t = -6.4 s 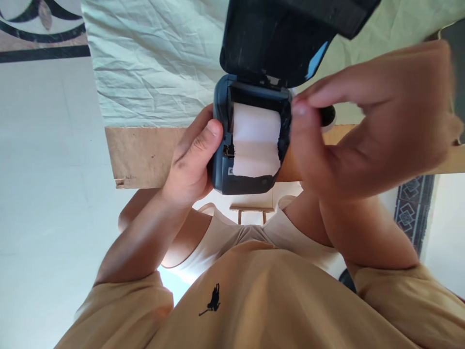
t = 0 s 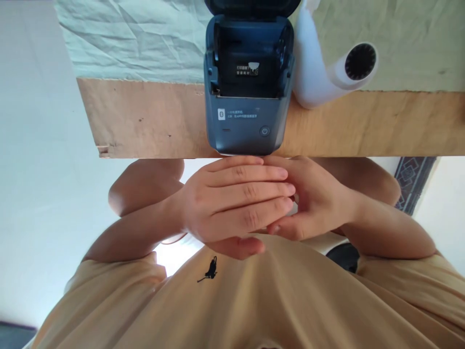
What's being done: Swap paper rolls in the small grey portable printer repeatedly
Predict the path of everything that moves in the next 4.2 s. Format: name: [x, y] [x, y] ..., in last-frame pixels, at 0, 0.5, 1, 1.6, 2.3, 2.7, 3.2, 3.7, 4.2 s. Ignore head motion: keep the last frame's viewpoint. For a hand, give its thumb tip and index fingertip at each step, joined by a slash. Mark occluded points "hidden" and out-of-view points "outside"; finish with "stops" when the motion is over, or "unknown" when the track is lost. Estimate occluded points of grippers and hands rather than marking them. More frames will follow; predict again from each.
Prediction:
white paper roll with small core: hidden [269, 210] [253, 196] [260, 192] [264, 215] [253, 202] [255, 202] [251, 219] [251, 211]
left hand: [264, 248]/[284, 212] [276, 236]/[270, 200] [260, 247]/[253, 199] [257, 226]/[238, 193] [276, 221]/[265, 204] unknown

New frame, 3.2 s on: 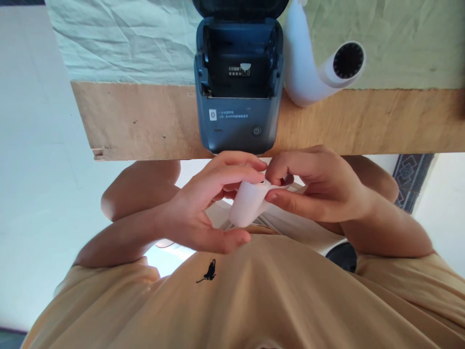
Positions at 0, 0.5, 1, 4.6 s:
white paper roll with small core: [248, 202] [243, 219] [245, 211] [249, 223]
left hand: [244, 233]/[268, 182] [250, 250]/[263, 188] [242, 256]/[264, 175] [250, 270]/[280, 203]
right hand: [263, 199]/[281, 197] [270, 214]/[285, 208] [257, 205]/[267, 190] [256, 234]/[263, 199]

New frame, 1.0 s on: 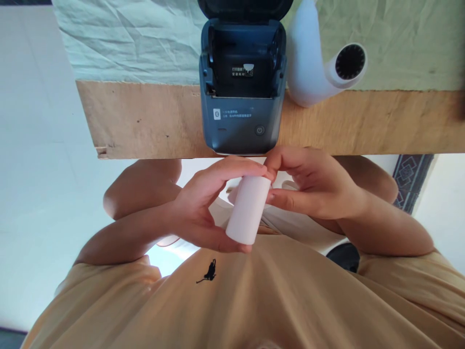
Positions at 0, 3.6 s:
white paper roll with small core: [248, 208] [252, 221]
left hand: [245, 254]/[268, 173] [252, 268]/[283, 201]
right hand: [260, 203]/[269, 188] [259, 231]/[266, 197]

